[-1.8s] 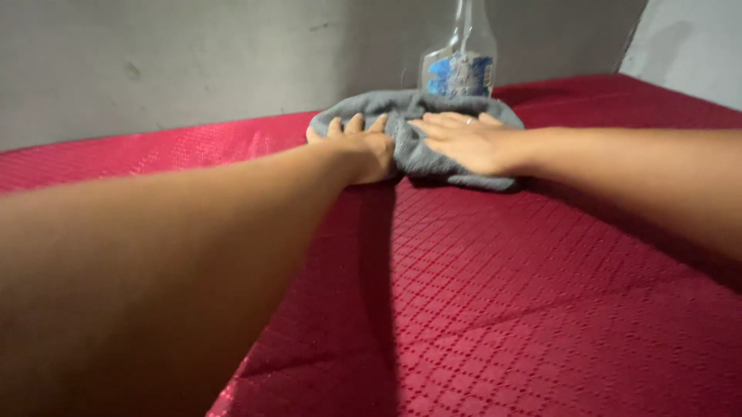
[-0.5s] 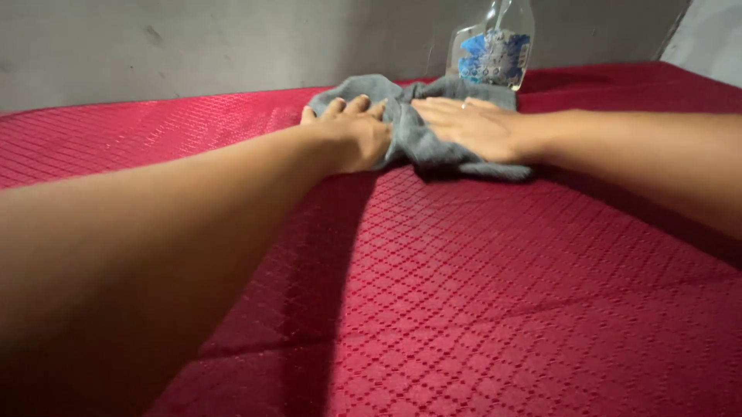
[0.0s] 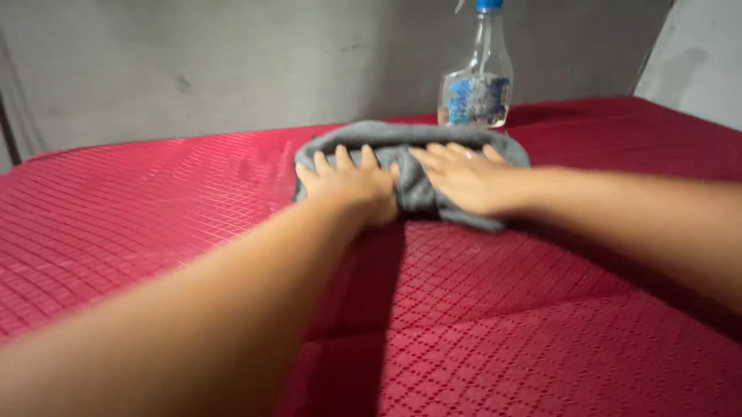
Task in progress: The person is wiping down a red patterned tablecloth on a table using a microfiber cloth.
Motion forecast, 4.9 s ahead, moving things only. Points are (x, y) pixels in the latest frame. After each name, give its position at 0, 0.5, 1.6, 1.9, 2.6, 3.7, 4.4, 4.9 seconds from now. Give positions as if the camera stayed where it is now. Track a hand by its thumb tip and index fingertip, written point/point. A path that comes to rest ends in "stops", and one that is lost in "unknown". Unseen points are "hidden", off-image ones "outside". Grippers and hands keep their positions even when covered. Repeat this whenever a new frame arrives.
gray microfiber cloth: (413, 174) (455, 258) (415, 169) (440, 226) (481, 163) (484, 234) (442, 153) (434, 172)
left hand: (389, 182)/(364, 144) (439, 275)/(392, 195) (387, 194)/(383, 147) (416, 213)/(379, 177) (451, 186)/(463, 170) (452, 228)/(422, 182) (408, 177)/(418, 159) (408, 176)/(383, 142)
right hand: (427, 179)/(415, 152) (483, 278)/(442, 221) (427, 178)/(419, 149) (469, 236)/(442, 194) (501, 170)/(484, 141) (501, 238)/(473, 196) (459, 164)/(437, 136) (428, 171)/(444, 143)

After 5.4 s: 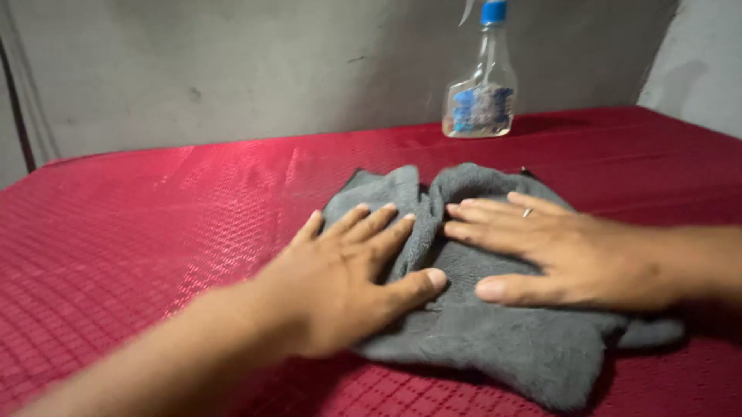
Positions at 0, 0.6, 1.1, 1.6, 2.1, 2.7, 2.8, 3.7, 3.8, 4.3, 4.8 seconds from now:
gray microfiber cloth: (475, 276) (408, 165) (394, 179) (446, 271) (385, 165) (383, 201) (402, 233) (398, 157) (396, 151) (413, 209) (494, 241)
left hand: (429, 290)/(420, 234) (384, 176)/(377, 148) (366, 206)/(342, 158) (400, 284)/(407, 244) (358, 187)/(366, 168) (365, 201)/(328, 174) (385, 234)/(354, 202) (363, 184)/(376, 159) (362, 169)/(367, 135) (392, 205)/(355, 175) (440, 258)/(454, 217)
right hand: (489, 291)/(451, 227) (424, 177)/(401, 149) (411, 195)/(395, 163) (479, 297)/(425, 228) (404, 184)/(375, 152) (407, 214)/(392, 176) (445, 252)/(412, 219) (424, 180)/(395, 164) (412, 167)/(389, 143) (439, 227)/(420, 188) (525, 234)/(505, 195)

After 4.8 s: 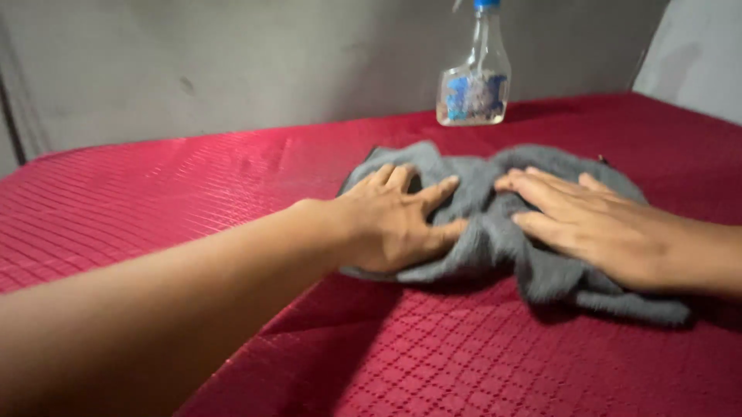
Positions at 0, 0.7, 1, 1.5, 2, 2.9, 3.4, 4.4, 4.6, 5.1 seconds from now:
gray microfiber cloth: (499, 226) (469, 156) (477, 193) (521, 252) (491, 150) (545, 270) (519, 173) (528, 270) (527, 254) (492, 173)
left hand: (446, 241)/(460, 203) (451, 149)/(435, 126) (458, 194)/(425, 157) (490, 238)/(460, 184) (473, 147)/(457, 120) (529, 268)/(479, 212) (498, 171)/(475, 135) (504, 253)/(462, 197) (493, 254)/(478, 196) (468, 157)/(454, 134)
right hand: (529, 219)/(509, 183) (487, 153)/(472, 129) (501, 199)/(487, 160) (569, 238)/(532, 199) (513, 154)/(491, 126) (568, 237)/(556, 221) (515, 164)/(504, 136) (581, 275)/(521, 253) (549, 251)/(519, 208) (493, 164)/(474, 131)

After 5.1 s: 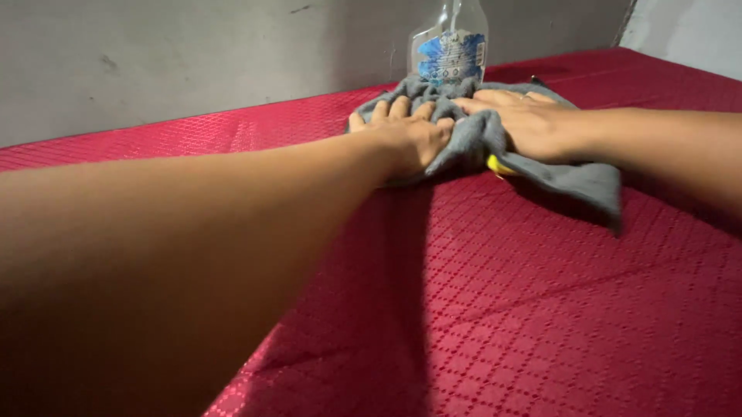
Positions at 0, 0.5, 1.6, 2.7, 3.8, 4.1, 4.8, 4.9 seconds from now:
gray microfiber cloth: (475, 141) (469, 163) (434, 159) (465, 231) (402, 180) (430, 236) (398, 169) (387, 157)
left hand: (451, 126)/(435, 104) (438, 137)/(404, 117) (398, 165)/(404, 134) (433, 230)/(405, 174) (371, 158)/(337, 140) (397, 234)/(392, 195) (336, 176)/(378, 149) (360, 162)/(367, 135)
right hand: (476, 132)/(455, 100) (468, 165)/(466, 117) (420, 138)/(413, 113) (465, 212)/(429, 167) (396, 156)/(397, 131) (443, 217)/(409, 185) (395, 155)/(372, 127) (384, 141)/(368, 116)

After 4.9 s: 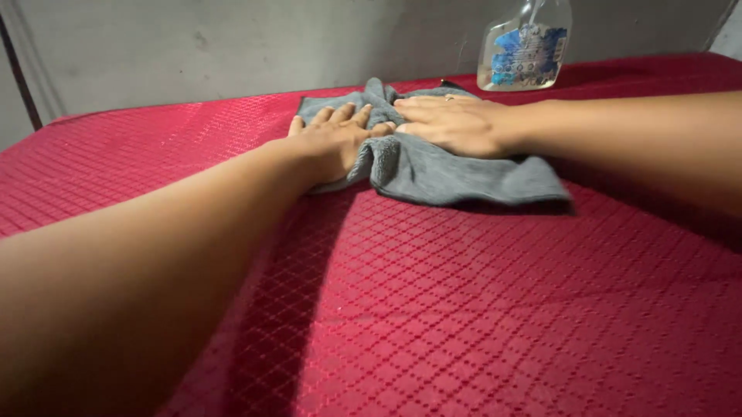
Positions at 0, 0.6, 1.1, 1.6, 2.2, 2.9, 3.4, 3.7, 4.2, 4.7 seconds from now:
gray microfiber cloth: (412, 147) (425, 200) (473, 224) (452, 160) (480, 195) (591, 166) (460, 170) (500, 230) (581, 146) (485, 176)
left hand: (383, 149)/(394, 124) (378, 188)/(395, 164) (425, 223)/(455, 197) (415, 163)/(431, 134) (448, 165)/(417, 135) (441, 129)/(427, 106) (382, 92)/(370, 105) (384, 92)/(377, 109) (396, 115)/(383, 115) (410, 118)/(390, 103)
right hand: (409, 131)/(399, 105) (429, 179)/(425, 146) (480, 215)/(447, 172) (445, 141)/(438, 112) (492, 182)/(477, 147) (570, 157)/(574, 126) (426, 172)/(412, 153) (488, 228)/(469, 185) (587, 150)/(564, 128) (443, 174)/(428, 151)

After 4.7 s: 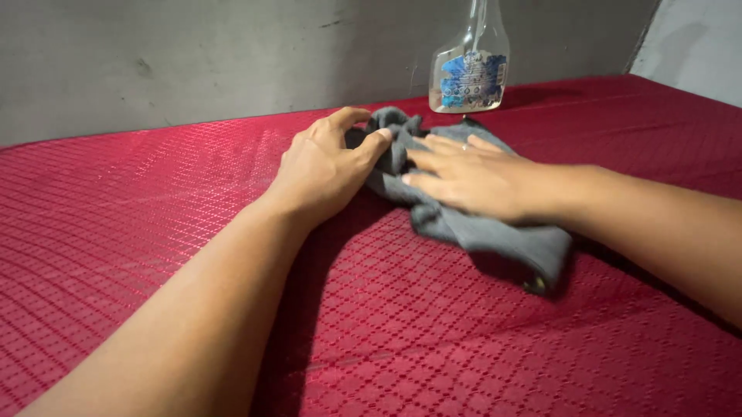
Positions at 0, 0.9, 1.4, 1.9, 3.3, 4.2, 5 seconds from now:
gray microfiber cloth: (464, 191) (477, 156) (548, 228) (560, 155) (502, 148) (400, 147) (297, 186)
left hand: (387, 135)/(363, 118) (422, 115)/(413, 109) (411, 101)/(397, 109) (419, 98)/(406, 113) (423, 84)/(407, 95) (461, 141)/(409, 114) (354, 177)/(311, 145)
right hand: (422, 191)/(404, 167) (455, 158)/(431, 139) (533, 223)/(485, 198) (571, 154)/(530, 138) (456, 139)/(462, 112) (510, 120)/(501, 112) (502, 161)/(494, 131)

